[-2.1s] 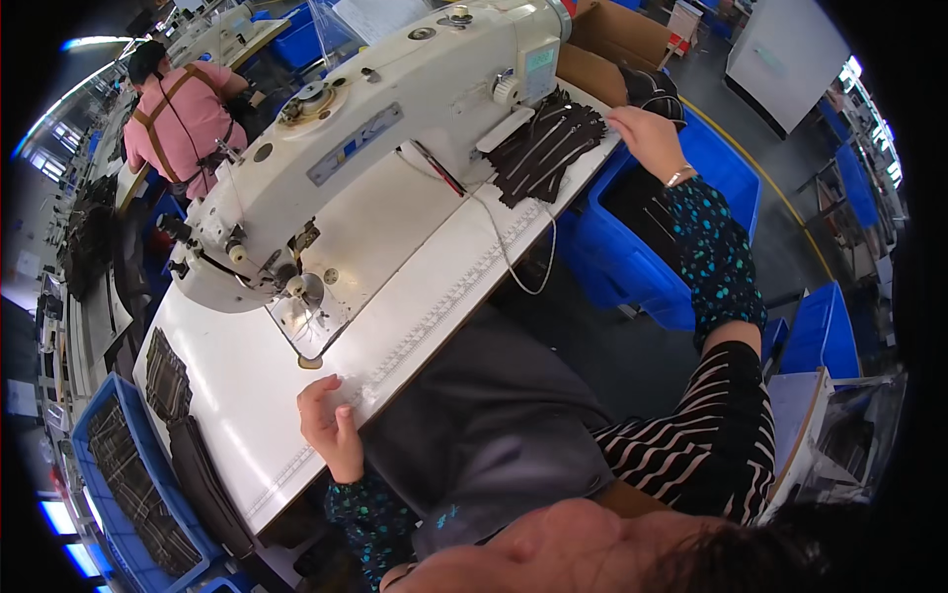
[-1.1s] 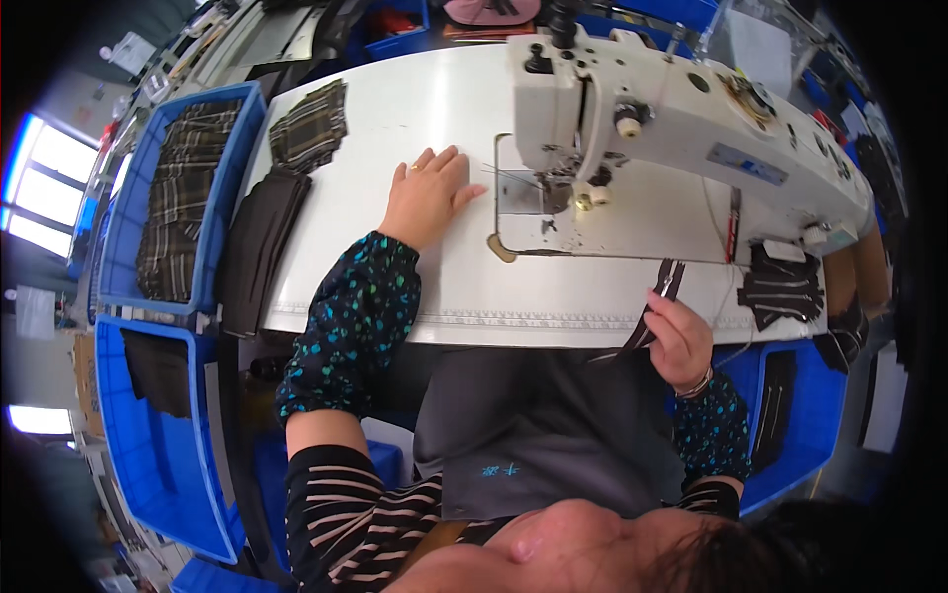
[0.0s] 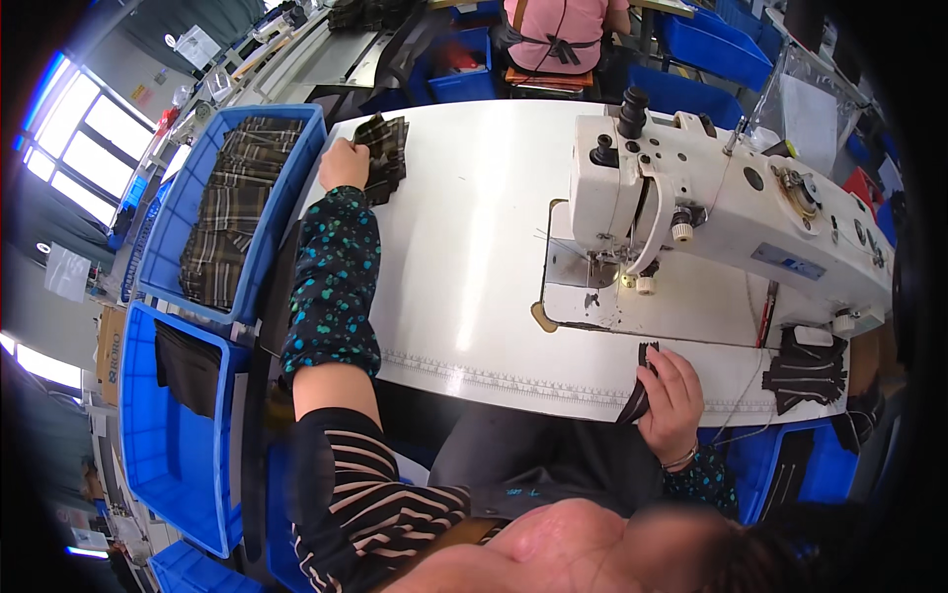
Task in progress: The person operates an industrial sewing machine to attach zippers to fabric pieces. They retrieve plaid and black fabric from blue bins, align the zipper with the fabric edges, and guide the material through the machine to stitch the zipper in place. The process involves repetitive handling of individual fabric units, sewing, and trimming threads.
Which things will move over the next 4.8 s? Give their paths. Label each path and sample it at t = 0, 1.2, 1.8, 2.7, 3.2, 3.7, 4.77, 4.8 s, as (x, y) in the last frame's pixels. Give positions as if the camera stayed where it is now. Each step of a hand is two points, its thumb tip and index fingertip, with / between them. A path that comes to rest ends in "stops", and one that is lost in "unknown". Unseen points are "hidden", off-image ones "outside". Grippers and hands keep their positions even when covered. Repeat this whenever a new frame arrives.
dark brown zipper: (641, 382) (623, 373) (619, 366) (627, 358) (657, 352) stops
plaid fabric piece: (379, 151) (596, 354) (597, 356) (600, 349) (607, 331) stops
teal-dotted sleeve cover: hidden hidden hidden hidden hidden (489, 475) (562, 428) (562, 429)
left hand: (358, 147)/(349, 151) (563, 323)/(556, 307) (572, 333)/(590, 297) (568, 313)/(587, 276) (536, 468)/(560, 468) (618, 395)/(625, 390) (603, 406)/(612, 399) (603, 406)/(613, 398)
right hand: (652, 392)/(648, 370) (602, 331)/(603, 301) (614, 314)/(609, 297) (618, 300)/(607, 283) (668, 353)/(659, 327) (537, 453)/(545, 442) (635, 393)/(640, 392) (635, 393)/(639, 392)

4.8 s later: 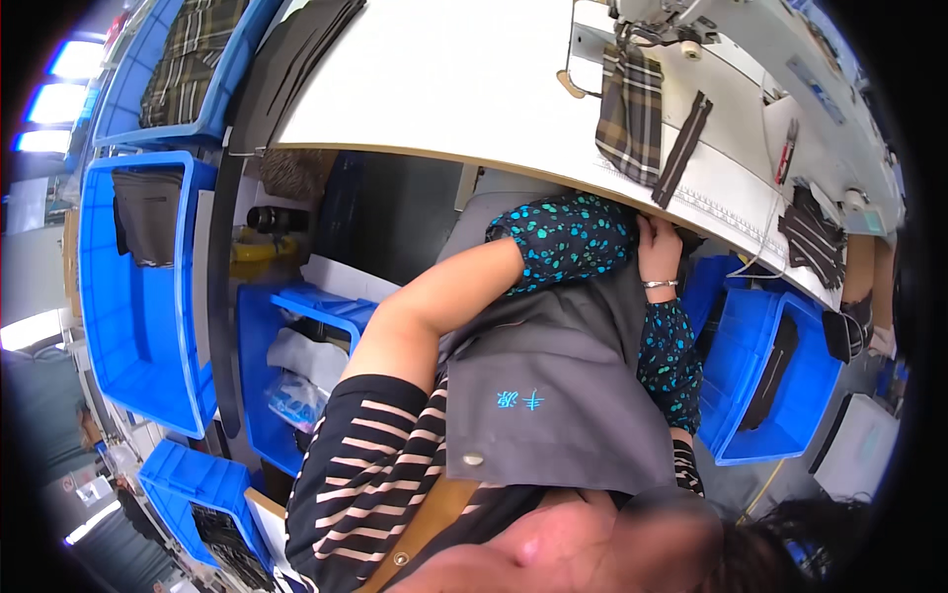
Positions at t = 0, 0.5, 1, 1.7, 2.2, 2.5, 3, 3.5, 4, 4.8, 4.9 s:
teal-dotted sleeve cover: (566, 240) (580, 234) (571, 234) (622, 239) (572, 257) (573, 248) (575, 260) (536, 265) (479, 272) (327, 374) (327, 374)
teal-dotted sleeve cover: hidden hidden hidden hidden (655, 320) (656, 317) (649, 292) (598, 284) (491, 270) (327, 374) (327, 374)
left hand: (604, 227)/(613, 221) (598, 230)/(607, 223) (611, 228)/(619, 220) (604, 286)/(613, 275) (628, 214)/(619, 206) (636, 245)/(619, 236) (596, 192)/(597, 181) (514, 232)/(515, 220) (468, 266)/(477, 248) (293, 296)/(284, 307) (303, 262)/(294, 269)
right hand: (640, 216)/(642, 217) (532, 279)/(563, 282) (574, 262)/(585, 269) (670, 219)/(677, 209) (671, 307)/(679, 293) (669, 322)/(676, 307) (627, 279)/(627, 252) (570, 284)/(560, 260) (535, 303)/(514, 286) (682, 218)/(683, 206) (681, 213)/(682, 197)

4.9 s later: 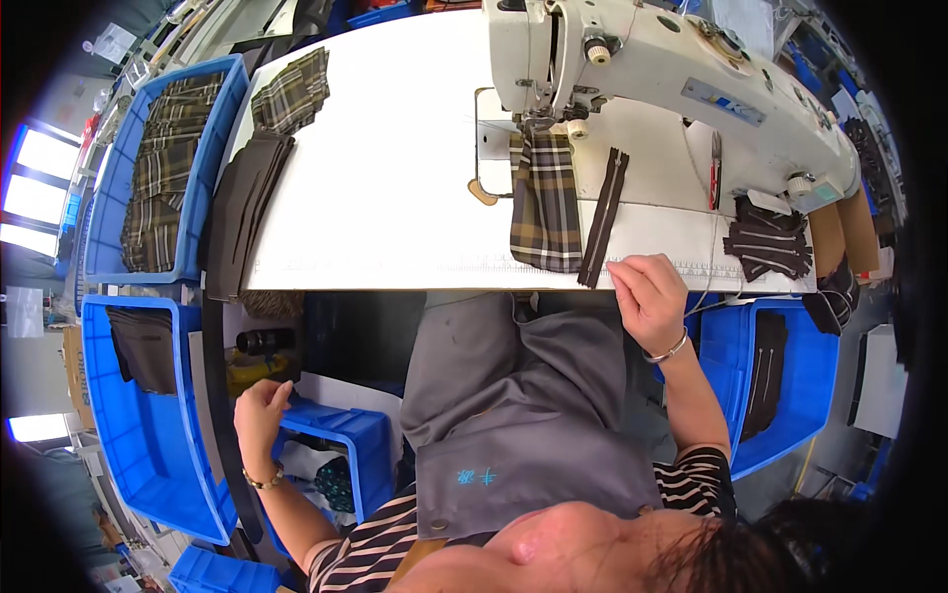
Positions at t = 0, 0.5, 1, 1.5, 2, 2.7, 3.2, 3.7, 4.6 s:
dark brown zipper: (603, 218) (601, 220) (595, 214) (564, 228) (552, 224) stops
plaid fabric piece: (544, 200) (544, 200) (552, 207) (532, 200) (538, 205) (541, 219) (540, 226) stops
left hand: (291, 387)/(285, 393) (435, 214)/(442, 204) (518, 212)/(523, 195) (520, 286)/(513, 278) (525, 211)/(528, 168) (517, 220)/(514, 165) (514, 226)/(522, 168) (516, 233)/(527, 182) (519, 234)/(522, 170)
right hand: (618, 278)/(614, 264) (627, 219)/(602, 198) (598, 196)/(589, 183) (559, 208)/(551, 197) (558, 239)/(551, 228) (549, 197)/(534, 178) (546, 205)/(532, 180) (551, 205)/(541, 176) (553, 206)/(539, 169)

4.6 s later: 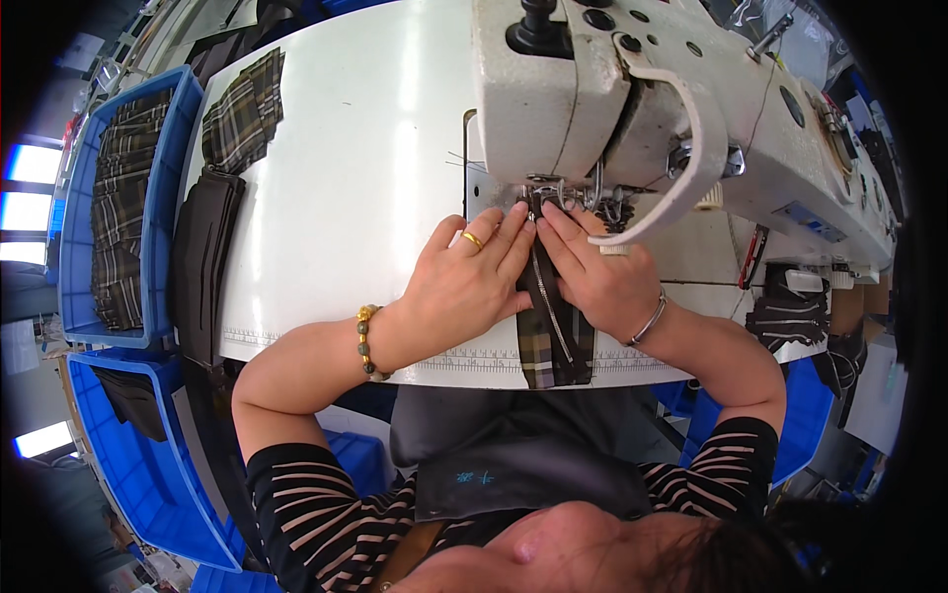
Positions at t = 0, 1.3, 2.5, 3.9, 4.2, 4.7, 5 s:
dark brown zipper: (550, 301) (543, 273) (538, 279) (539, 291) (540, 292) (539, 291) (534, 299)
plaid fabric piece: (550, 304) (565, 265) (571, 269) (572, 269) (569, 291) (563, 291) (561, 291)
left hand: (517, 302)/(526, 226) (527, 340)/(554, 315) (533, 366)/(535, 348) (524, 385)/(527, 377) (520, 383)/(527, 379) (507, 386)/(513, 367) (225, 264)/(220, 257)
right hand: (560, 269)/(547, 225) (570, 321)/(569, 258) (535, 386)/(537, 370) (556, 350)/(558, 332) (542, 304)/(534, 236) (542, 321)/(533, 238) (546, 317)/(538, 233)

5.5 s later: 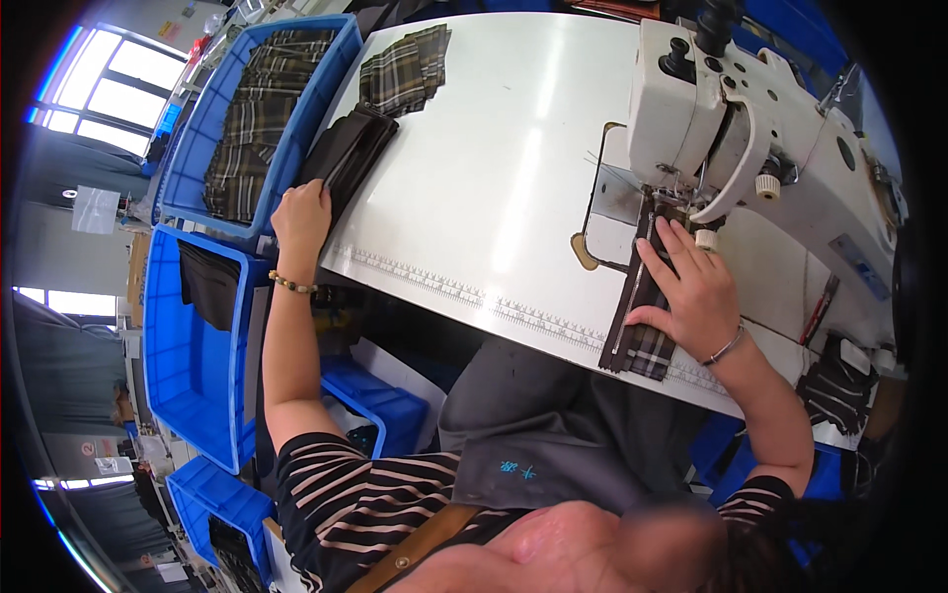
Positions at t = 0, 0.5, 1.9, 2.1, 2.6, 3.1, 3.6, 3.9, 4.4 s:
plaid fabric piece: (652, 296) (652, 301) (652, 345) (652, 345) (654, 350) stops
black slotted fabric panel: (345, 163) (555, 287) (592, 314) (593, 297) (600, 271) stops
left hand: (324, 185)/(319, 190) (537, 306)/(566, 237) (622, 256)/(646, 212) (624, 234)/(637, 198) (618, 250)/(632, 216) (621, 266)/(640, 228) stops
right hand: (630, 320)/(646, 242) (625, 321)/(641, 243) (638, 314)/(652, 272) (637, 311)/(643, 258) (638, 316)/(643, 258) (638, 317)/(644, 256) (640, 317)/(644, 256) (639, 320)/(650, 259) (642, 317)/(651, 259)

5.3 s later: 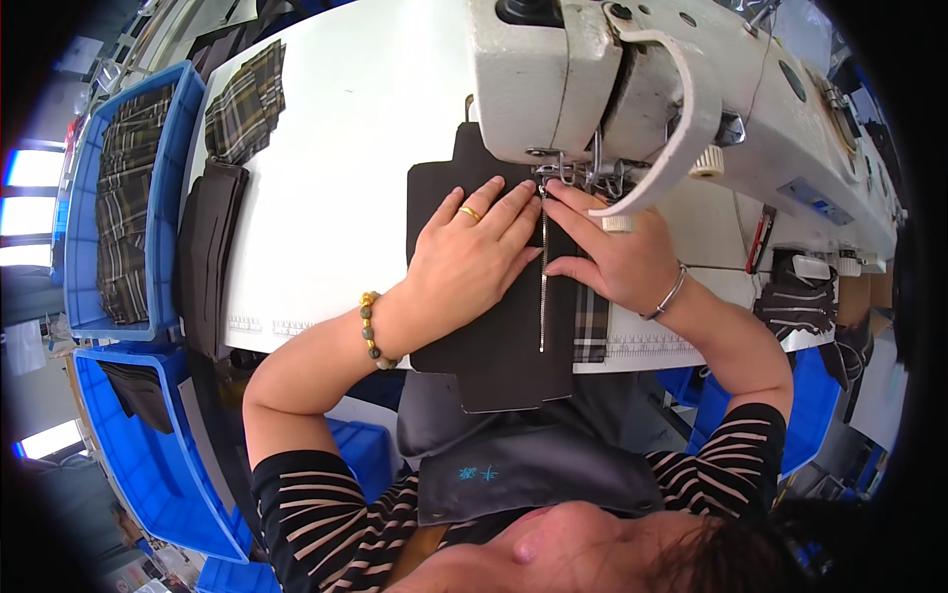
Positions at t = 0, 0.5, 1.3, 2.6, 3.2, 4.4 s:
plaid fabric piece: (588, 308) (588, 309) (593, 302) (589, 263) (591, 260) (590, 249)
black slotted fabric panel: (495, 274) (494, 274) (496, 269) (492, 253) stops
left hand: (525, 251)/(533, 205) (521, 249)/(533, 199) (525, 239)/(533, 190) (504, 344)/(520, 323) (510, 388)/(544, 352) (525, 388)/(540, 352)
right hand: (553, 271)/(550, 205) (550, 274)/(547, 206) (551, 264)/(548, 196) (561, 363)/(550, 345) (560, 372)/(571, 368) (575, 332)/(595, 314)

